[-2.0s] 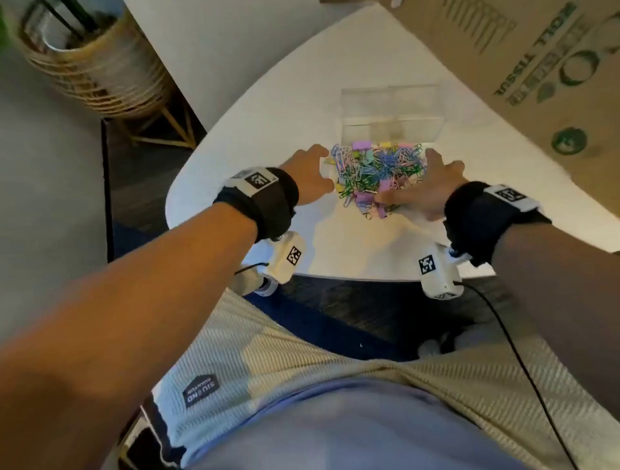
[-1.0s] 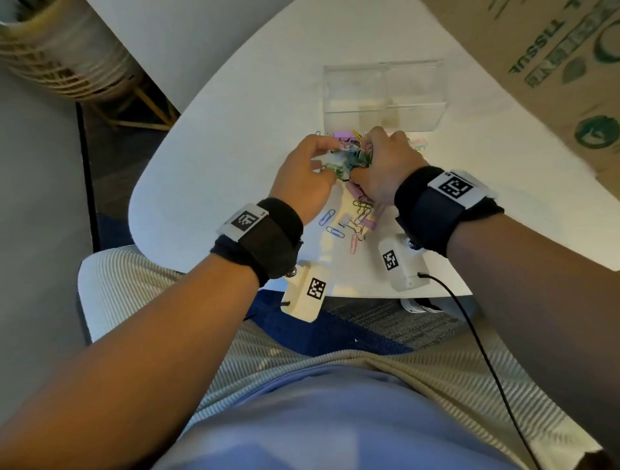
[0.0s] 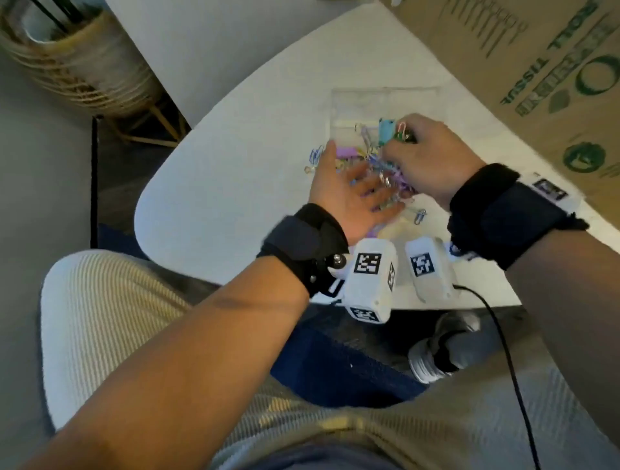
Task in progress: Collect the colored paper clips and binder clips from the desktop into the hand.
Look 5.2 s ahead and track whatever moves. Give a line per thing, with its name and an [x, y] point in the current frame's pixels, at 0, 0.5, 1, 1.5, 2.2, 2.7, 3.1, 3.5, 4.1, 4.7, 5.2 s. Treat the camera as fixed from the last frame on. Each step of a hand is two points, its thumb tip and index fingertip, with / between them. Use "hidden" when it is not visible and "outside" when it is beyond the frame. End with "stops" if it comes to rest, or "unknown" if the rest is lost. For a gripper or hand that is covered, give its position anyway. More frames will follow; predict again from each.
bunch of colored paper clips and binder clips: [392, 141] [361, 159] [357, 151] [356, 155] [358, 159] [360, 173] [357, 165] [360, 171] [352, 171] [354, 177] [353, 178]
small pale pink binder clip: hidden hidden [386, 138] [387, 140] [389, 142] [439, 96] [433, 103] [428, 110] hidden hidden hidden
purple binder clip: hidden hidden [369, 170] [367, 176] [368, 175] [370, 196] [369, 185] [369, 194] [363, 192] [365, 200] [364, 202]
lime green binder clip: hidden hidden [378, 156] [377, 162] [380, 165] [380, 181] [377, 170] [379, 179] [371, 177] [373, 185] [373, 186]
small mint green binder clip: hidden hidden hidden hidden [358, 158] [361, 172] [358, 161] [359, 169] [352, 169] [354, 176] [353, 177]
left hand: [338, 139]/[383, 158] [356, 152]/[375, 143] [351, 136]/[377, 118] [350, 137]/[375, 123] [351, 144]/[375, 133] [351, 151]/[382, 145] [347, 148]/[378, 134] [350, 151]/[377, 140] [345, 152]/[371, 138] [340, 162]/[370, 147] [342, 161]/[371, 148]
right hand: [379, 146]/[384, 147] [364, 172]/[339, 127] [410, 121]/[384, 97] [383, 145]/[374, 133] [382, 151]/[375, 134] [433, 105]/[436, 84] [410, 117]/[408, 115] [418, 126]/[411, 95] [485, 24]/[466, 69] [412, 113]/[421, 90] [429, 33]/[440, 11]

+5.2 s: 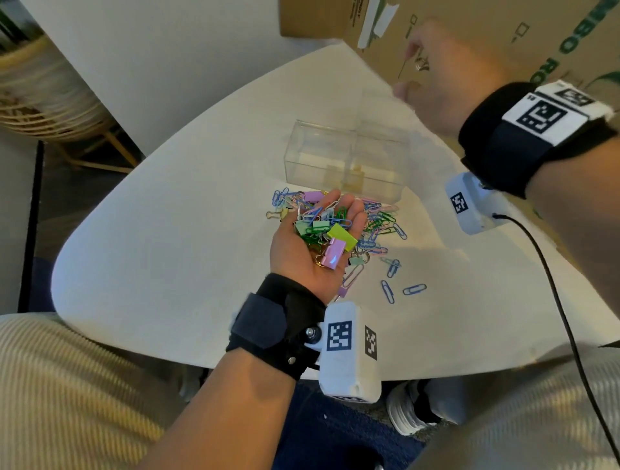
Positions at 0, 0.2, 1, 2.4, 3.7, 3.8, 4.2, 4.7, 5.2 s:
bunch of colored paper clips and binder clips: [320, 227] [316, 225] [317, 213] [315, 221] [337, 223] [342, 223] [346, 223] [356, 229] [348, 228]
transparent storage box: [347, 161] [341, 158] [342, 163] [356, 169] [381, 177] stops
purple binder clip: [333, 253] [329, 250] [330, 234] [383, 180] [381, 186] stops
lime green binder clip: [342, 236] [338, 233] [339, 217] [334, 230] [396, 173] [386, 187] [392, 157] [391, 173] [391, 173]
small mint green binder clip: [321, 226] [316, 223] [317, 207] [313, 221] [331, 222] [337, 221] [341, 221] [352, 232] [341, 230]
left hand: [308, 208]/[340, 195] [308, 205]/[336, 193] [306, 192]/[338, 179] [310, 202]/[338, 191] [322, 201]/[358, 194] [329, 199]/[364, 191] [334, 202]/[369, 195] [354, 203]/[375, 200] [339, 201]/[366, 193]
right hand: [397, 79]/[408, 57] [352, 173]/[371, 169] [359, 195]/[357, 192] [383, 170]/[392, 142] [395, 177]/[391, 166] [374, 199]/[377, 188] [400, 146]/[391, 137] [378, 179]/[363, 164] [371, 201]/[367, 197]

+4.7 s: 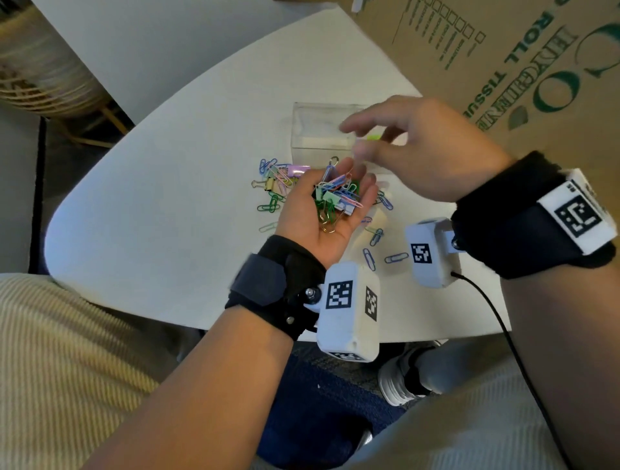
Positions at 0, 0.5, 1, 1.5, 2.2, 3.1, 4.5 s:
bunch of colored paper clips and binder clips: [335, 196] [328, 196] [327, 191] [328, 190] [325, 197] [313, 190] [328, 196]
mint green binder clip: hidden [320, 176] [324, 176] [331, 136] [398, 119] hidden [375, 157]
small mint green binder clip: [331, 199] [322, 198] [321, 194] [320, 190] [316, 196] hidden [387, 155]
left hand: [334, 170]/[354, 166] [319, 168]/[346, 160] [324, 161]/[346, 151] [318, 163]/[343, 156] [315, 169]/[343, 162] [308, 165]/[327, 160] [318, 170]/[348, 162]
right hand: [354, 142]/[340, 127] [347, 165]/[342, 161] [333, 191]/[325, 145] [337, 142]/[323, 110] [396, 123]/[397, 98] [314, 198]/[313, 171] [392, 113]/[400, 94]

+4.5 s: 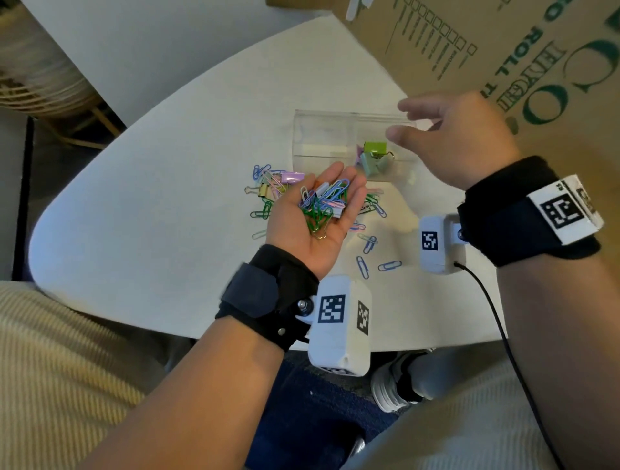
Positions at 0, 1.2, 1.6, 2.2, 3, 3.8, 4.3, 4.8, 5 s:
bunch of colored paper clips and binder clips: [323, 203] [317, 204] [321, 205] [302, 200] [303, 192] [313, 194] [295, 204] [292, 197] [284, 191]
small pale blue binder clip: hidden [325, 159] [399, 106] hidden hidden hidden hidden hidden hidden
pale blue binder clip: [334, 208] [322, 206] [324, 207] [328, 189] [333, 161] hidden hidden hidden hidden
left hand: [313, 176]/[343, 169] [307, 171]/[336, 165] [307, 177]/[341, 168] [291, 175]/[316, 163] [293, 171]/[321, 160] [301, 172]/[325, 167] [287, 173]/[316, 161] [287, 168]/[310, 150] [273, 163]/[303, 143]
right hand: [387, 122]/[395, 102] [327, 161]/[325, 152] [397, 105]/[408, 104] [315, 200]/[313, 187] [341, 147]/[340, 134] [314, 198]/[307, 171] [318, 164]/[318, 147] [295, 135]/[303, 119] [282, 208]/[276, 185]

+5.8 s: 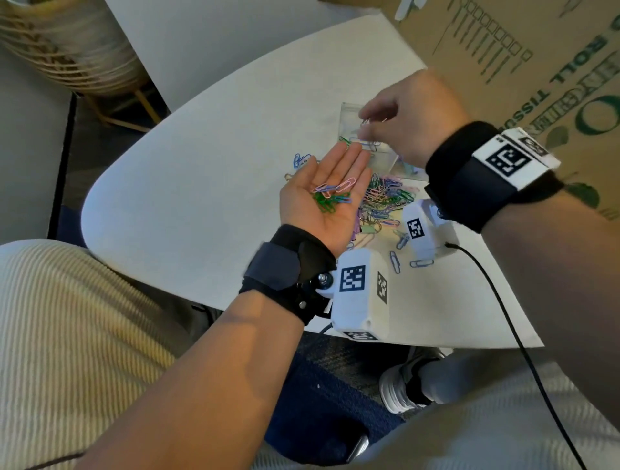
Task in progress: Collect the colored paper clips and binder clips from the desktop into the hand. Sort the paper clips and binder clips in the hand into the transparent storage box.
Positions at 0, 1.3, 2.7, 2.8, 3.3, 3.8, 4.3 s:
bunch of colored paper clips and binder clips: [331, 194] [330, 198] [322, 197] [322, 196] [346, 146] [366, 144] [366, 144]
bunch of mixed colored clips: [384, 202] [384, 202] [384, 202] [384, 202] [384, 202] [384, 202] [359, 207]
left hand: [322, 160]/[356, 152] [319, 160]/[359, 151] [315, 162]/[350, 149] [312, 158]/[345, 146] [326, 153]/[347, 142] [327, 174]/[308, 144] [333, 223]/[332, 183]
right hand: [357, 126]/[358, 116] [354, 128]/[358, 108] [351, 118]/[346, 120] [334, 155]/[336, 154] [356, 148]/[343, 144] [393, 124]/[389, 131] [383, 257]/[384, 176]

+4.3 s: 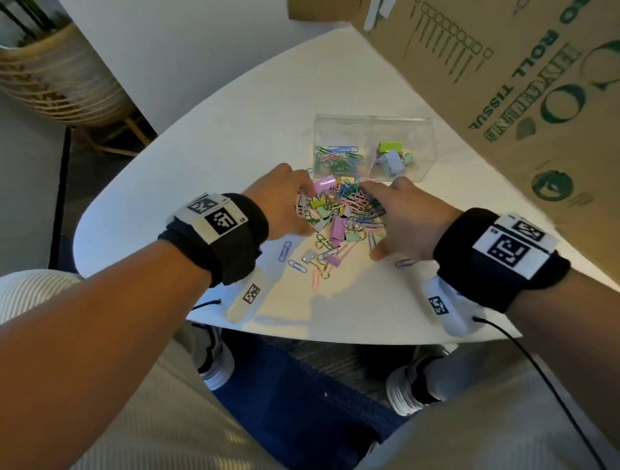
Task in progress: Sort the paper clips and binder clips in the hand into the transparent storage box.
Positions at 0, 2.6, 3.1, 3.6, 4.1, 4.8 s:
bunch of mixed colored clips: [341, 213] [318, 180] [325, 188] [338, 184] [332, 187] [364, 200]
purple binder clip: hidden [323, 177] [322, 177] [327, 180] [322, 181] [352, 195]
left hand: [317, 231]/[313, 192] [320, 163]/[341, 158] [322, 163]/[343, 150] [324, 169]/[345, 152] [316, 173]/[341, 169] [347, 178]/[374, 172]
right hand: [368, 260]/[363, 181] [319, 200]/[304, 160] [349, 185]/[351, 168] [361, 186]/[367, 181] [344, 204]/[340, 183] [393, 140]/[399, 124]

